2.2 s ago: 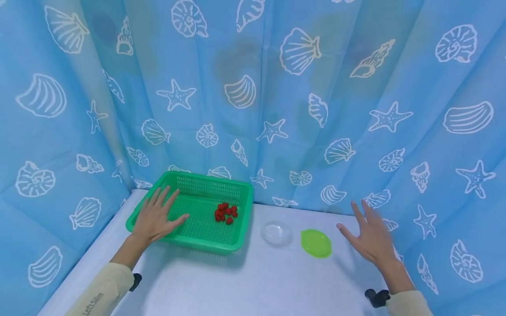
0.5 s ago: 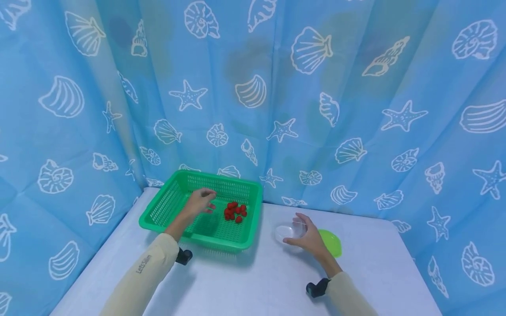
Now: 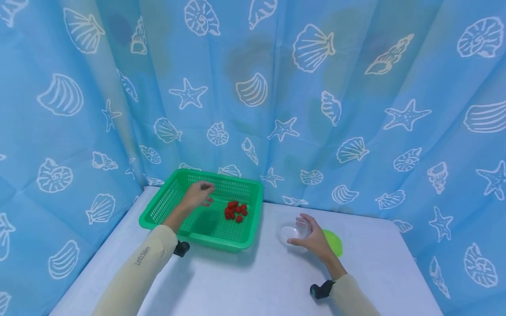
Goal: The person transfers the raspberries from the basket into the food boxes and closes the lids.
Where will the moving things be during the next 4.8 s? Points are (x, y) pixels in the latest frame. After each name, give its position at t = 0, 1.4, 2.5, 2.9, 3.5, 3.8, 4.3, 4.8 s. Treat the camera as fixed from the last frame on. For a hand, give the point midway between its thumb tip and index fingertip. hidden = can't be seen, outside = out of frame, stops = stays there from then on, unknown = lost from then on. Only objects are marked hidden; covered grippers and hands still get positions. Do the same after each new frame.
red raspberry: (228, 211) (228, 211) (229, 208) (234, 201) (251, 184) (266, 183) (295, 200) (301, 223)
left hand: (220, 186) (233, 191) (235, 200) (238, 195) (257, 177) (271, 177) (298, 193) (304, 214)

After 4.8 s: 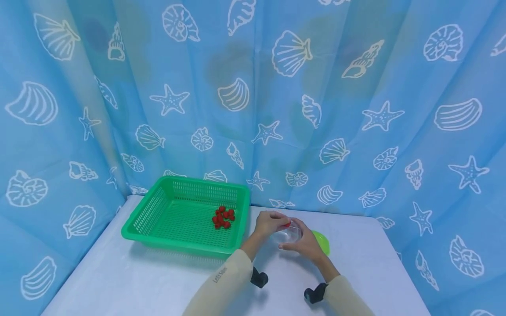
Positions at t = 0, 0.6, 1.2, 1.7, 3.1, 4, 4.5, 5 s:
red raspberry: (288, 225) (289, 233) (290, 237) (283, 242) stops
red raspberry: (215, 219) (215, 219) (215, 219) (215, 219) (215, 219) (216, 219) (216, 214) (223, 201)
left hand: (291, 216) (292, 226) (293, 227) (294, 221) (219, 202) (223, 215) (221, 209) (229, 196)

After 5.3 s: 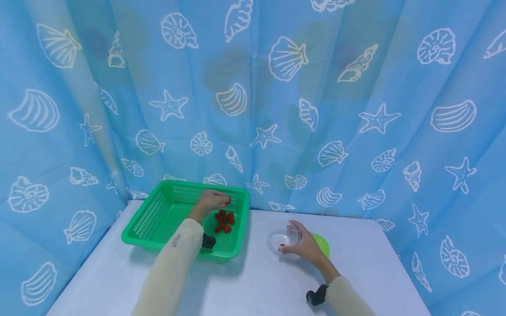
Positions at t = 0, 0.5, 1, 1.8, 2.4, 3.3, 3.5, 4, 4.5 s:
red raspberry: (229, 200) (238, 191) (256, 193) (280, 218) (288, 227) (291, 239) (290, 239) (285, 240) (285, 240)
left hand: (234, 197) (242, 188) (260, 189) (282, 214) (289, 222) (290, 231) (289, 230) (289, 224) (269, 194)

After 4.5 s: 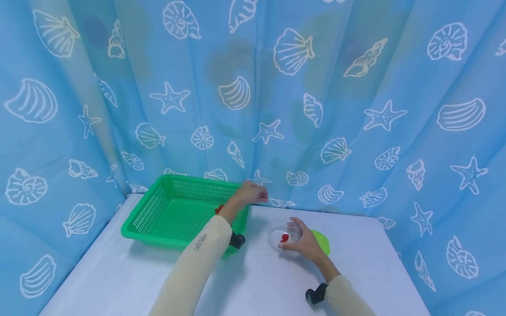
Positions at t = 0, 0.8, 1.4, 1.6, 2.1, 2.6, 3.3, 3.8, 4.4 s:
red raspberry: (222, 208) (222, 208) (222, 208) (222, 208) (223, 209) (224, 211) (236, 190) (242, 185) (259, 189)
left hand: (270, 191) (227, 195) (224, 201) (224, 202) (228, 207) (233, 209) (243, 186) (249, 185) (264, 188)

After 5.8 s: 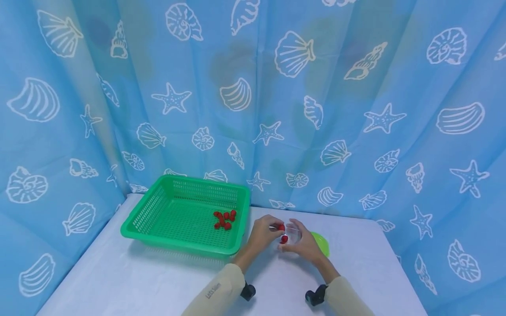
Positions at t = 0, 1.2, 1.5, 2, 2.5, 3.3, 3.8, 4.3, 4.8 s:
red raspberry: (281, 227) (287, 233) stops
left hand: (286, 224) (293, 230) (293, 230) (286, 201) (245, 181) (218, 201) (221, 207) (222, 210) (224, 202)

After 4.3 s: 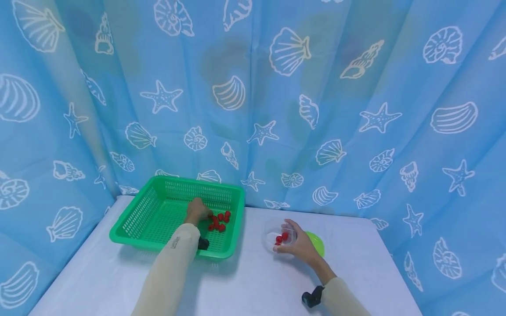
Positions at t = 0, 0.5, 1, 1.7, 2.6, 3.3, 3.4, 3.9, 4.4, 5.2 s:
red raspberry: (210, 216) (211, 207) (224, 191) (237, 190) (268, 207) (272, 224) (272, 225) (273, 228) (275, 230) (279, 237)
left hand: (215, 211) (218, 203) (229, 185) (242, 186) (272, 204) (277, 221) (277, 221) (279, 226) (281, 229) (282, 224)

